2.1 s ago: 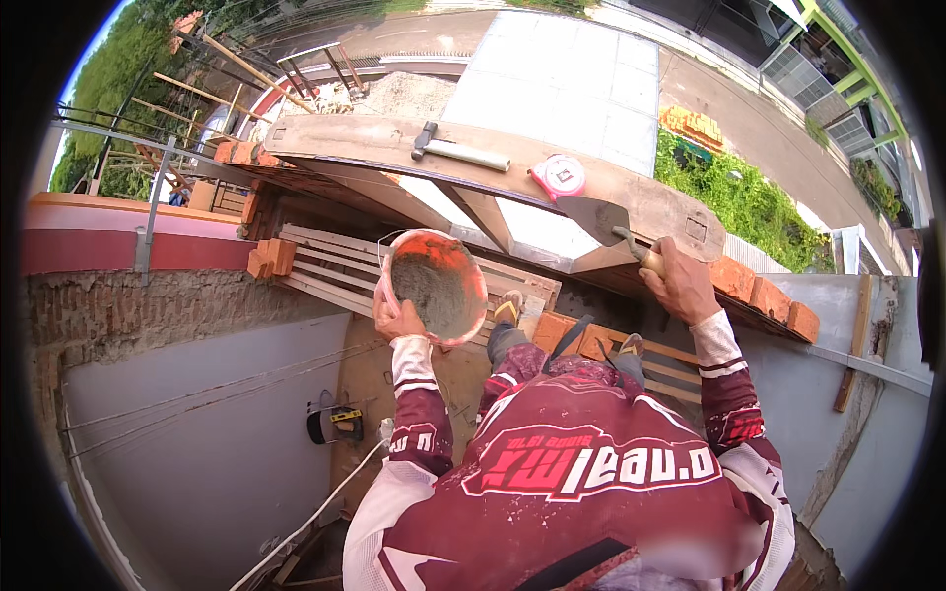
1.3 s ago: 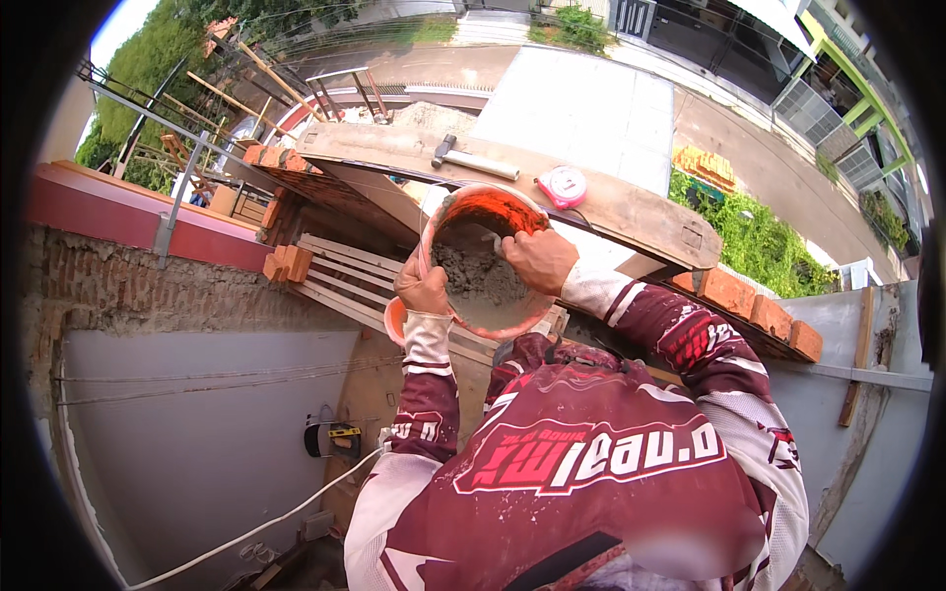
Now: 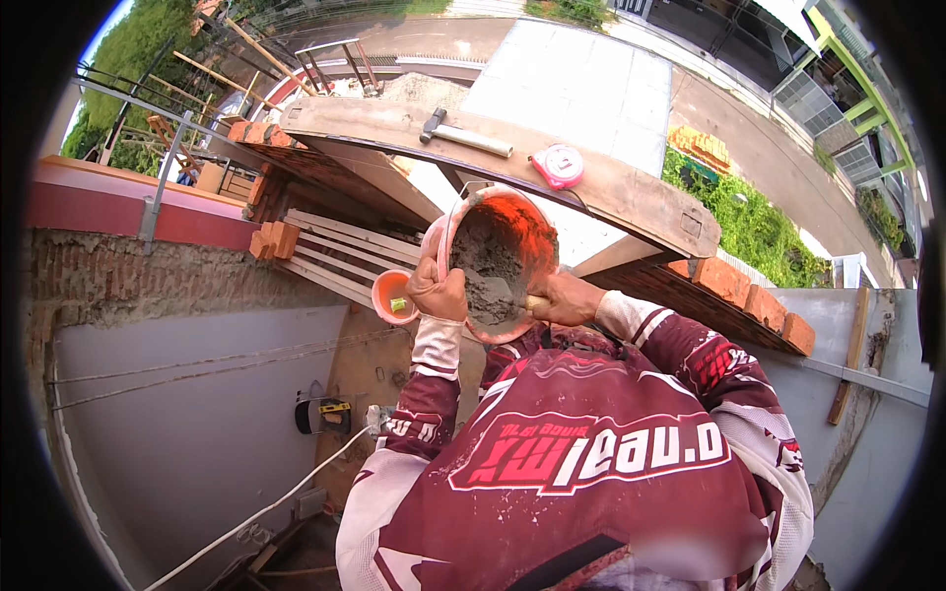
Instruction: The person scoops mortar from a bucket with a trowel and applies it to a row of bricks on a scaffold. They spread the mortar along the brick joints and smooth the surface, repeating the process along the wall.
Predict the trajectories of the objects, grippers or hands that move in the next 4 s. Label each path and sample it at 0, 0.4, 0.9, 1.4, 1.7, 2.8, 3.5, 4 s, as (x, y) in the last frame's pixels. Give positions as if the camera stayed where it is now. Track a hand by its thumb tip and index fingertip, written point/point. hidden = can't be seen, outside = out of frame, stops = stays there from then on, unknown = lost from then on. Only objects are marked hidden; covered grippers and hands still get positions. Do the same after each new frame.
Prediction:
orange mortar bucket: (494, 263) (495, 261) (501, 266) (512, 270) (522, 266) (552, 286) (576, 306) (579, 308)
metal trowel with wooden handle: (513, 295) (535, 236) (529, 263) (526, 283) (560, 257) (552, 319) (686, 330) (716, 296)
left hand: (448, 270)/(447, 239) (452, 266)/(450, 270) (450, 273)/(455, 268) (462, 272)/(465, 255) (480, 271)/(488, 253) (505, 286)/(511, 273) (549, 313)/(544, 309) (550, 317)/(546, 315)
right hand: (535, 305)/(542, 309) (569, 259)/(566, 247) (570, 285)/(561, 271) (558, 309)/(558, 299) (601, 288)/(601, 280) (576, 340)/(581, 337) (693, 357)/(690, 359) (719, 321)/(715, 323)

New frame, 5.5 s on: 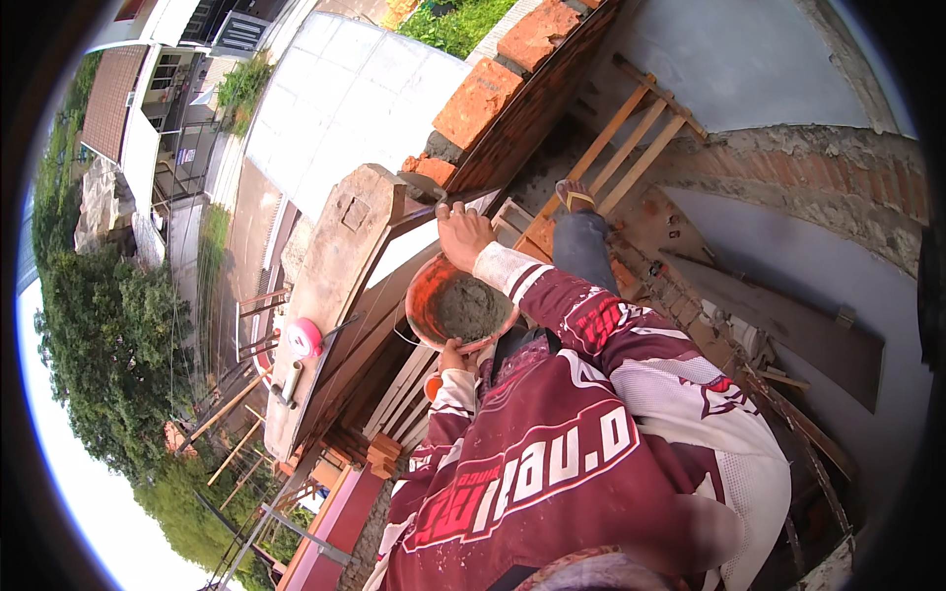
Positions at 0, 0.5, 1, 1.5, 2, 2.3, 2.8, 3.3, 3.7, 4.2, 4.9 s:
orange mortar bucket: (463, 303) (461, 306) (462, 305) (458, 304) (463, 302) (467, 297) (456, 309) (468, 298) (503, 265) (499, 254) (505, 242)
metal trowel with wooden handle: (433, 191) (439, 177) (433, 178) (434, 174) (436, 147) (467, 179) (447, 201) (465, 148) (550, 252) (511, 285) (538, 259)
left hand: (456, 339)/(459, 338) (455, 345)/(455, 344) (452, 345)/(457, 343) (448, 344)/(453, 345) (455, 343)/(456, 342) (457, 337)/(459, 335) (450, 346)/(452, 345) (459, 333)/(456, 334) (475, 290)/(466, 286) (461, 255)/(451, 267) (458, 241)/(445, 251)
right hand: (448, 225)/(450, 209) (455, 178)/(466, 184) (456, 192)/(463, 190) (453, 193)/(459, 189) (463, 162)/(464, 157) (490, 210)/(497, 199) (470, 219)/(471, 208) (486, 174)/(485, 166) (586, 278)/(585, 263) (522, 304)/(526, 294) (550, 276)/(559, 267)

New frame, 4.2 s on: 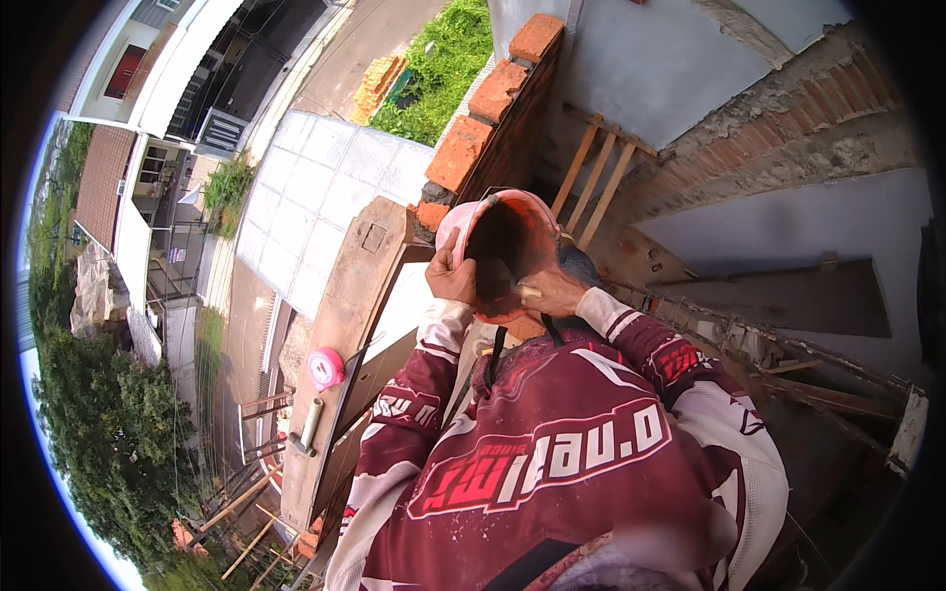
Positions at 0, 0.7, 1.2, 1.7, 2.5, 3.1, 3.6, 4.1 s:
orange mortar bucket: (498, 254) (502, 229) (497, 228) (492, 236) (486, 245) (483, 255) stops
metal trowel with wooden handle: (513, 287) (531, 254) (543, 217) (516, 255) (515, 248) (505, 267) (533, 271) (522, 249)
left hand: (467, 261)/(460, 271) (465, 236)/(456, 244) (456, 237)/(452, 208) (437, 251)/(431, 223) (438, 260)/(434, 236) (433, 272)/(433, 267) (450, 268)/(437, 232) (439, 269)/(423, 235)
right hand: (526, 300)/(528, 293) (544, 264)/(550, 259) (572, 254)/(569, 235) (546, 283)/(543, 270) (554, 273)/(555, 260) (543, 289)/(547, 284) (547, 273)/(559, 271) (556, 272)/(558, 256)

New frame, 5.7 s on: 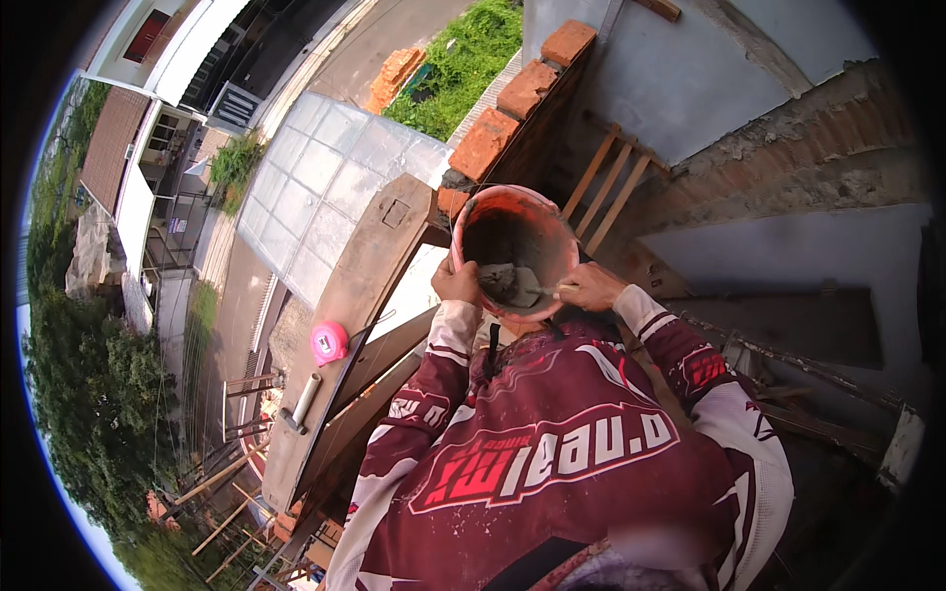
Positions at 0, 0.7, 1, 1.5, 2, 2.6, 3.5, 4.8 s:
orange mortar bucket: (514, 253) (501, 307) (495, 316) (488, 319) (488, 321) (484, 320) (494, 302) (526, 216)
metal trowel with wooden handle: (529, 288) (491, 172) (472, 160) (476, 187) (479, 180) (468, 190) (497, 232) (575, 207)
left hand: (471, 265)/(466, 248) (482, 339)/(478, 338) (475, 349)/(471, 350) (470, 351)/(467, 352) (468, 354)/(464, 355) (468, 353)/(461, 350) (474, 333)/(469, 333) (489, 227)/(482, 191)
right hand: (559, 294)/(568, 295) (511, 175)/(524, 173) (490, 172)/(499, 170) (499, 202)/(507, 193) (497, 187)/(509, 198) (480, 203)/(489, 213) (520, 239)/(536, 245) (585, 228)/(591, 217)

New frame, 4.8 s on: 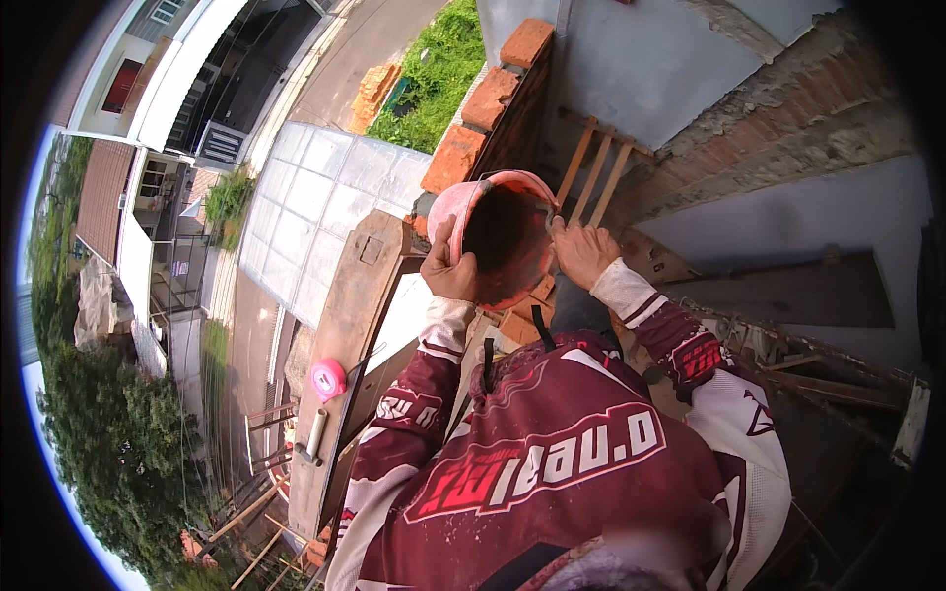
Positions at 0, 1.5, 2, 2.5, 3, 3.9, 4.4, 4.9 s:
orange mortar bucket: (498, 239) (490, 253) (478, 230) (480, 247) (477, 254) (477, 257) (484, 263) (480, 256)
metal trowel with wooden handle: (548, 222) (509, 287) (532, 206) (501, 248) (490, 291) (509, 257) (507, 291) (511, 243)
left hand: (462, 256)/(451, 221) (440, 266)/(442, 233) (442, 245)/(444, 241) (422, 267)/(416, 239) (428, 273)/(424, 244) (426, 278)/(420, 258) (446, 275)/(434, 241) (447, 268)/(434, 237)
right hand: (561, 241)/(566, 229) (514, 303)/(521, 302) (550, 240)/(552, 219) (537, 278)/(533, 255) (506, 297)/(514, 308) (537, 281)/(540, 266) (518, 296)/(527, 297) (550, 261)/(551, 251)

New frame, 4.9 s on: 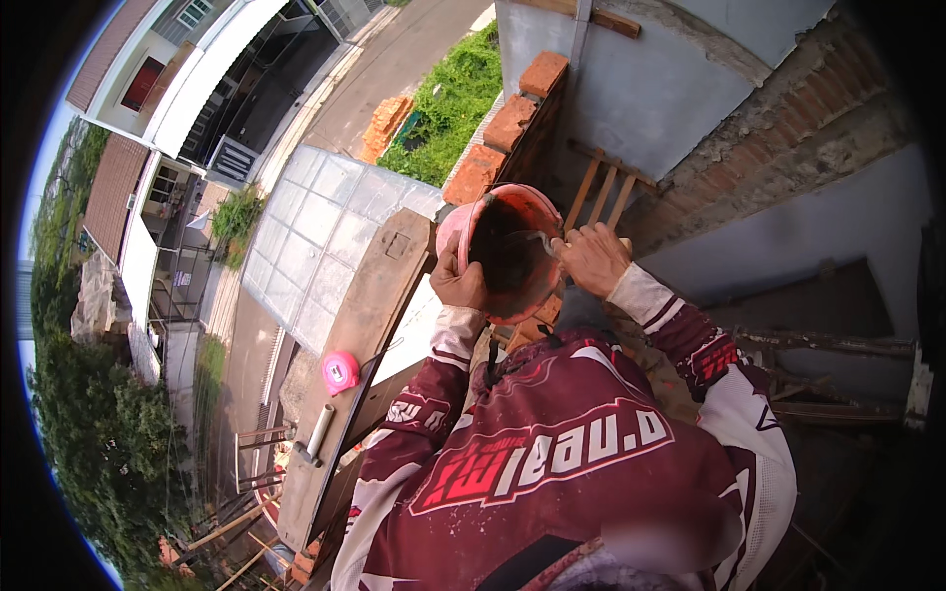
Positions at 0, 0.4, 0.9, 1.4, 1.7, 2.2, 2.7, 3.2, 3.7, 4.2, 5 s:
orange mortar bucket: (503, 253) (513, 260) (518, 264) (508, 260) (513, 264) (516, 299) (514, 331) (513, 333) (508, 337) (508, 334) (501, 344)
metal trowel with wooden handle: (532, 241) (533, 293) (542, 265) (540, 294) (522, 302) (533, 243) (522, 147) (515, 130) (508, 159) (504, 154) (499, 164)
left hand: (471, 263)/(460, 233) (483, 264)/(475, 232) (479, 275)/(470, 250) (482, 270)/(479, 246) (473, 271)/(464, 248) (490, 319)/(486, 319) (493, 361)/(488, 362) (493, 365)/(487, 367) (488, 370)/(484, 372) (485, 368)/(480, 367) (482, 382)/(475, 380)
right hand: (567, 257)/(568, 249) (538, 296)/(546, 298) (572, 278)/(573, 271) (543, 295)/(555, 293) (539, 309)/(548, 310) (559, 244)/(565, 245) (543, 149)/(552, 151) (529, 143)/(533, 146) (525, 172)/(527, 179) (518, 168)/(527, 165) (513, 176)/(517, 177)

